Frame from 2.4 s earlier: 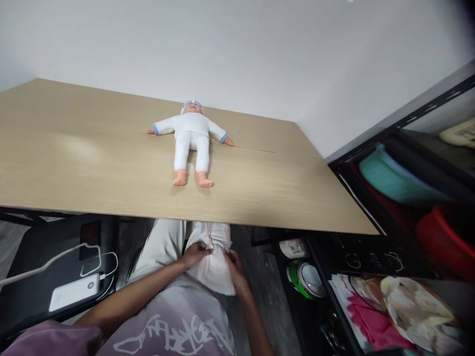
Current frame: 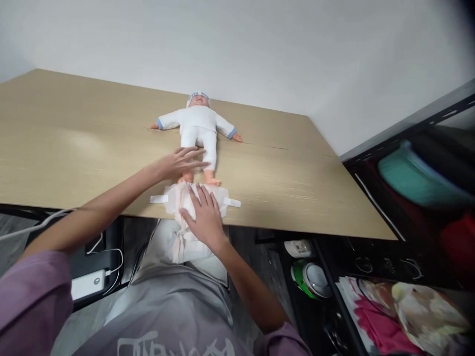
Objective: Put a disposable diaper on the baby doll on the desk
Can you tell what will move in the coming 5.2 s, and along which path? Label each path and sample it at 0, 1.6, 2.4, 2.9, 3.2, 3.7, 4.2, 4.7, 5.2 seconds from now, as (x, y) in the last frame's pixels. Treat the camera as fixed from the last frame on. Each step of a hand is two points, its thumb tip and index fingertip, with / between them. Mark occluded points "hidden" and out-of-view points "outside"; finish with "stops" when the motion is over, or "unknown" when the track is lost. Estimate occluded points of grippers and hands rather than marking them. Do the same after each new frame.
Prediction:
baby doll in white outfit: (199, 126) (194, 107) (197, 122) (196, 123) (195, 122) (195, 122) (198, 123) (197, 137) (198, 139)
white disposable diaper: (194, 220) (194, 162) (192, 160) (192, 160) (193, 158) (194, 155) (197, 132) (196, 148) (197, 150)
left hand: (186, 171)/(206, 164) (211, 122)/(217, 109) (191, 160)/(196, 147) (167, 165)/(181, 164) (176, 169)/(182, 165) (183, 152)/(182, 154) (189, 112)/(185, 119) (188, 129)/(179, 141) (188, 130)/(183, 128)
right hand: (182, 209)/(190, 188) (186, 138)/(190, 138) (216, 160)/(205, 148) (219, 170)/(211, 170) (225, 165)/(212, 168) (211, 161)/(209, 165) (211, 120)/(213, 128) (209, 135)/(210, 144) (224, 154)/(226, 154)

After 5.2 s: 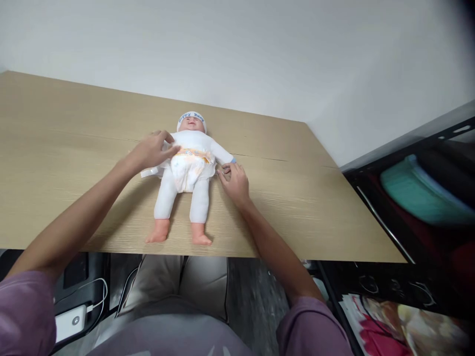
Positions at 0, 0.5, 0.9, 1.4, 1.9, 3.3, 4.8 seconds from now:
left hand: (179, 147)/(173, 144) (215, 167)/(211, 158) (210, 170)/(210, 156) (209, 168)/(209, 155) (172, 157)/(180, 145) (174, 145)/(172, 145) (185, 188)/(170, 191)
right hand: (220, 170)/(222, 170) (217, 174)/(225, 179) (212, 156)/(218, 167) (204, 168)/(201, 159) (204, 176)/(198, 159) (178, 151)/(174, 140) (187, 191)/(190, 194)

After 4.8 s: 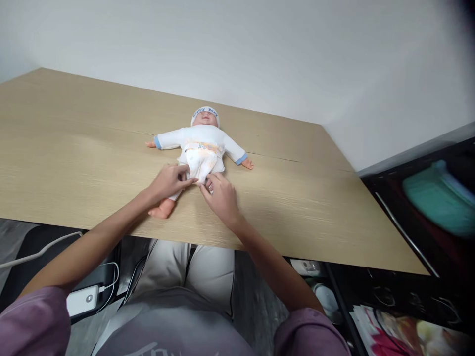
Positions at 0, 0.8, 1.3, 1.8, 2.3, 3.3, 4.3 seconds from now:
left hand: (198, 180)/(184, 182) (196, 179)/(187, 175) (195, 179)/(186, 174) (195, 170)/(196, 170) (194, 159)/(188, 153) (218, 164)/(216, 148) (181, 147)/(169, 142)
right hand: (200, 183)/(203, 186) (200, 182)/(207, 179) (204, 180)/(208, 183) (205, 178)/(209, 182) (223, 163)/(230, 170) (214, 146)/(217, 154) (226, 149)/(229, 145)

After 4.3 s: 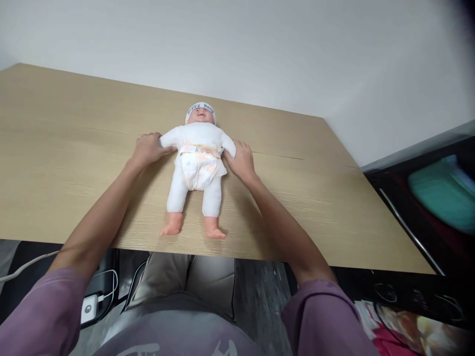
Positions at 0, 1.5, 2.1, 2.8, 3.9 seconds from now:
baby doll in white outfit: (200, 150) (198, 319) (200, 321) (202, 330) (199, 335)
white disposable diaper: (200, 167) (217, 332) (222, 344) (221, 352) outside
left hand: (176, 149)/(163, 143) outside/(152, 319) (224, 342)/(222, 335) outside outside
right hand: (224, 149)/(227, 144) (226, 304)/(220, 295) (235, 293)/(232, 283) (229, 303)/(225, 293) (219, 326)/(213, 315)

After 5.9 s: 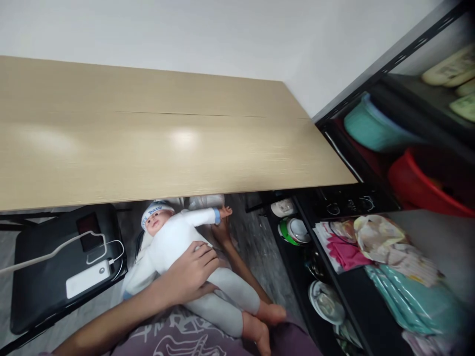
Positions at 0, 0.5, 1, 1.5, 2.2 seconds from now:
baby doll in white outfit: (184, 252) (184, 252) (184, 252) (177, 251) (180, 279)
left hand: (220, 289)/(224, 267) (222, 286)/(224, 264) (221, 288)/(226, 267) (192, 270)/(199, 261) (142, 297)/(132, 272)

